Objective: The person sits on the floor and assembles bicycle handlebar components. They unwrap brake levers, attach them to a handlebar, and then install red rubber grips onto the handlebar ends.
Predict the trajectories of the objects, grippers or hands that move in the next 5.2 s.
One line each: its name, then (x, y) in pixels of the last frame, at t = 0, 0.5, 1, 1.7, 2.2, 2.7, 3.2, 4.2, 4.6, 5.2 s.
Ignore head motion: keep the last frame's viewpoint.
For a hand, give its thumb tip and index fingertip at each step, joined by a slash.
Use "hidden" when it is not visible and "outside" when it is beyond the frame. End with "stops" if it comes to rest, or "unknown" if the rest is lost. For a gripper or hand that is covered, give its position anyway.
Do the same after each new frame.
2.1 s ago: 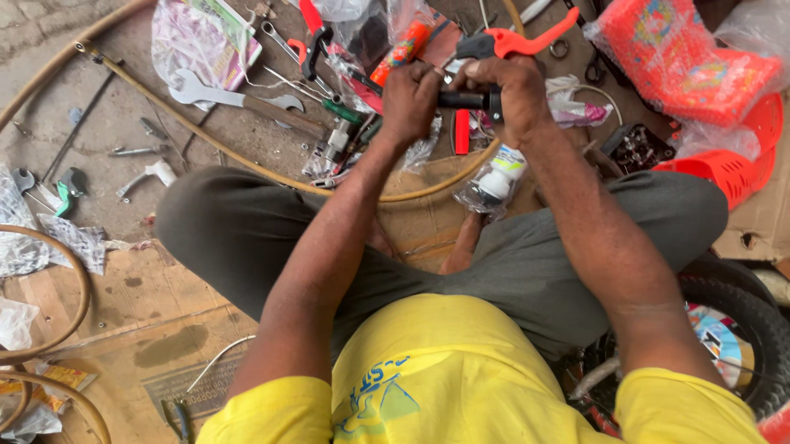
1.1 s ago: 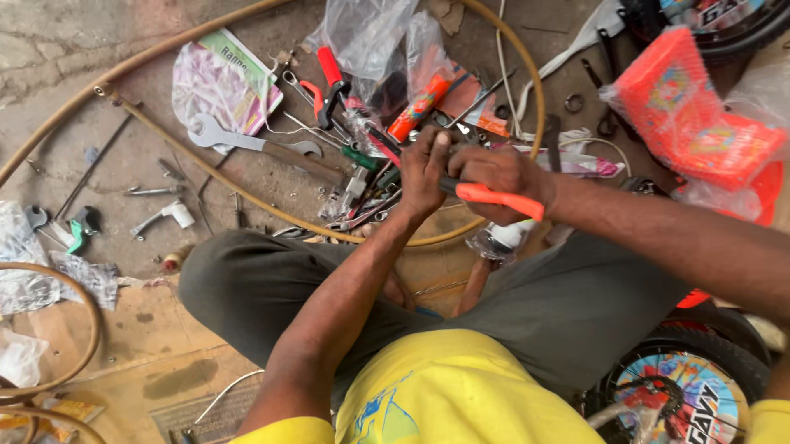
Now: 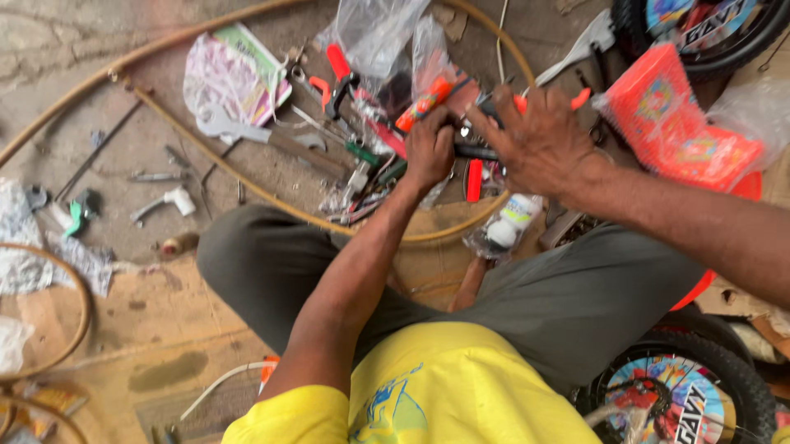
black handlebar with red wrap: (393, 133) (390, 130) (396, 115) (391, 115) (383, 119) (382, 120) (384, 107) (379, 114) (383, 110) (385, 108)
orange and black brake lever: (518, 104) (523, 125) (531, 107) (525, 72) (522, 81) (523, 82) (515, 79) (492, 94) (486, 97) (476, 101)
long dark flat wrench: (563, 121) (563, 121) (546, 152) (537, 168) (528, 181) (713, 136) (631, 117) (487, 100) (485, 93) (602, 97)
left hand: (446, 127)/(456, 125) (453, 127)/(463, 119) (484, 114)/(472, 111) (457, 113)/(456, 105) (450, 121)/(450, 117) (446, 123)/(449, 117) (445, 117)/(445, 112) (443, 121)/(449, 110) (444, 124)/(457, 96) (446, 121)/(449, 107)
right hand: (505, 171)/(471, 111) (502, 178)/(486, 115) (572, 113)/(598, 96) (541, 188)/(555, 177) (527, 192)/(530, 195) (666, 140)/(663, 145) (594, 122)/(591, 123) (491, 146)/(492, 137) (488, 139)/(492, 132) (562, 117)/(564, 125)

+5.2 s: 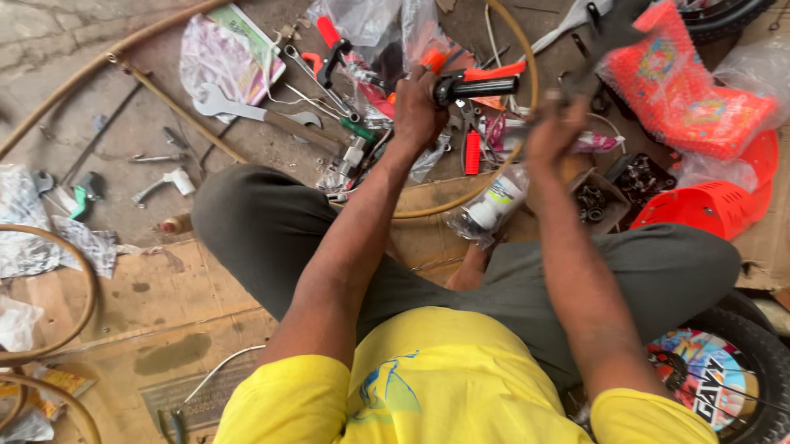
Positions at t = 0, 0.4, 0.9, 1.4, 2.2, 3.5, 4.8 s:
black handlebar with red wrap: (378, 90) (383, 92) (381, 95) (396, 95) (395, 97) (388, 96) (459, 135)
orange and black brake lever: (465, 76) (476, 73) (480, 81) (489, 76) (480, 87) (466, 84) (473, 220)
long dark flat wrench: (590, 62) (563, 127) (584, 129) stops
red ribbed rubber grip: (473, 152) (473, 152) (536, 93) (575, 65) (534, 94) (480, 102) (463, 241)
left hand: (438, 99)/(439, 84) (462, 99)/(446, 70) (454, 110)/(467, 62) (485, 63)/(475, 78) (467, 60)/(472, 84) (446, 68)/(460, 82) (507, 194)/(490, 182)
right hand: (553, 87)/(556, 96) (510, 137)/(509, 131) (534, 104)/(537, 83) (561, 68)/(610, 33) (529, 118)/(532, 89) (467, 124)/(472, 113) (474, 134)/(478, 140)

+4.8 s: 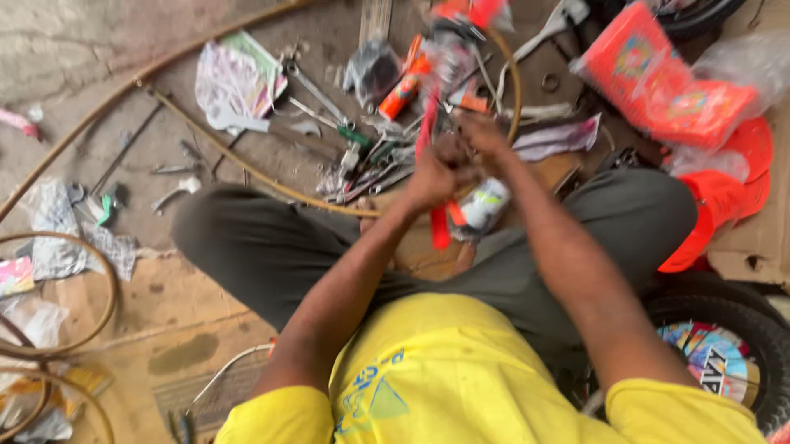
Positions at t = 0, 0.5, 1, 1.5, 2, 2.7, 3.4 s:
black handlebar with red wrap: (437, 117) (463, 116) (463, 104) (440, 76) (476, 77) (391, 142) (394, 155)
orange and black brake lever: (454, 203) (395, 169) (393, 112) (336, 133) (511, 194) (461, 246) (478, 243)
red ribbed rubber grip: (441, 224) (407, 196) (397, 157) (341, 182) (530, 212) (489, 229) hidden
left hand: (481, 175)/(465, 164) (436, 159)/(440, 157) (368, 124)/(387, 123) (418, 121)/(392, 73) (387, 87)/(384, 79) (397, 89)/(380, 71) (348, 57)/(382, 65)
right hand: (456, 117)/(462, 123) (463, 105)/(471, 106) (472, 83)/(472, 91) (436, 67)/(435, 74) (530, 10)/(508, 35) (386, 141)/(380, 132) (367, 75)/(377, 76)

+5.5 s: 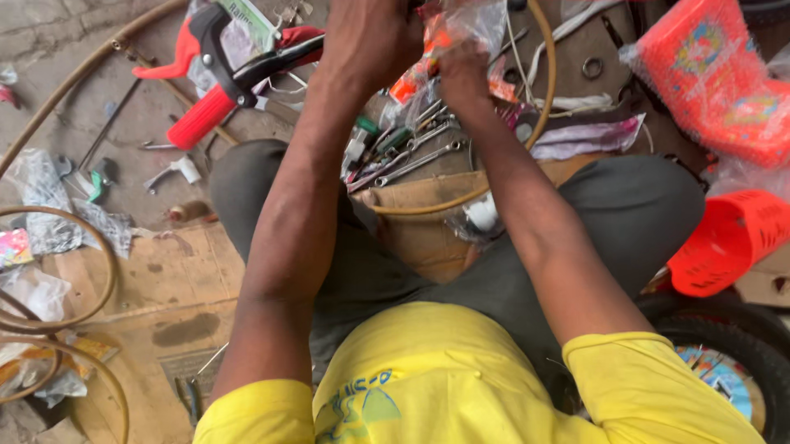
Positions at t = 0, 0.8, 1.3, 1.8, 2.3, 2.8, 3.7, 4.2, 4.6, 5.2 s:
black handlebar with red wrap: (352, 43) (404, 77) (476, 193) (482, 151) stops
orange and black brake lever: (189, 47) (189, 75) (330, 145) (318, 98) stops
red ribbed rubber grip: (201, 117) (207, 154) (311, 204) (297, 156) stops
orange printed pad cover: (420, 72) (494, 285) (552, 52) (528, 21) outside outside (466, 10) (500, 35) (488, 51) (530, 15)
white foam tube: hidden hidden outside outside outside outside outside (486, 20) (474, 36) outside
left hand: (433, 14)/(426, 8) (522, 67)/(472, 64) (560, 176)/(532, 161) (478, 106)/(474, 79) (493, 8)/outside (470, 8)/(470, 1) outside (491, 25)/outside (509, 42)/(491, 11) (470, 34)/outside
right hand: (437, 83)/(442, 58) (533, 266)/(505, 221) (524, 67)/outside (500, 45)/outside (520, 18)/outside (487, 29)/outside (500, 27)/(499, 28) (524, 14)/(517, 5) (516, 7)/(514, 16) outside/(575, 2)

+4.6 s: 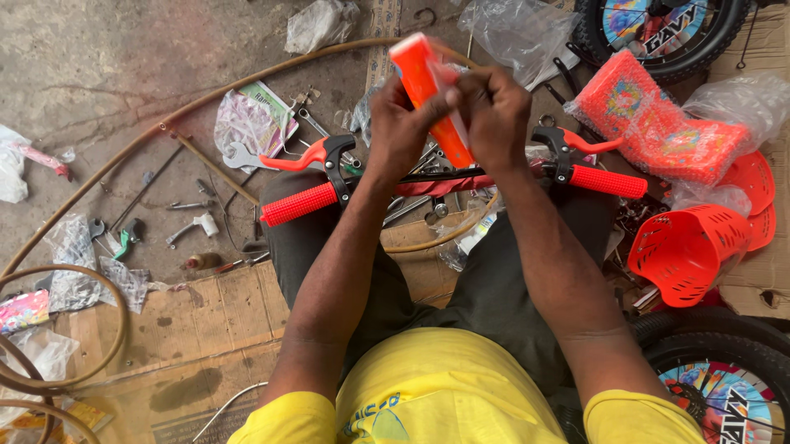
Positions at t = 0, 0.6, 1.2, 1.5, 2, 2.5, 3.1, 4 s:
orange printed pad cover: (433, 101) (460, 76) (457, 103) (473, 116) (479, 89) (472, 117) (480, 177) (440, 166)
white foam tube: (433, 101) (409, 78) (427, 50) (432, 68) (429, 70) (431, 71) (448, 199) hidden
left hand: (457, 102)/(444, 83) (432, 101)/(413, 67) (447, 97)/(447, 79) (451, 92)/(441, 69) (429, 88)/(424, 60) (443, 100)/(438, 68) (464, 206)/(457, 202) (430, 199)/(425, 185)
right hand: (462, 80)/(463, 87) (499, 70)/(501, 74) (470, 111)/(466, 90) (462, 102)/(470, 94) (472, 104)/(467, 83) (460, 102)/(462, 94) (480, 178)/(472, 159) (456, 169)/(450, 154)

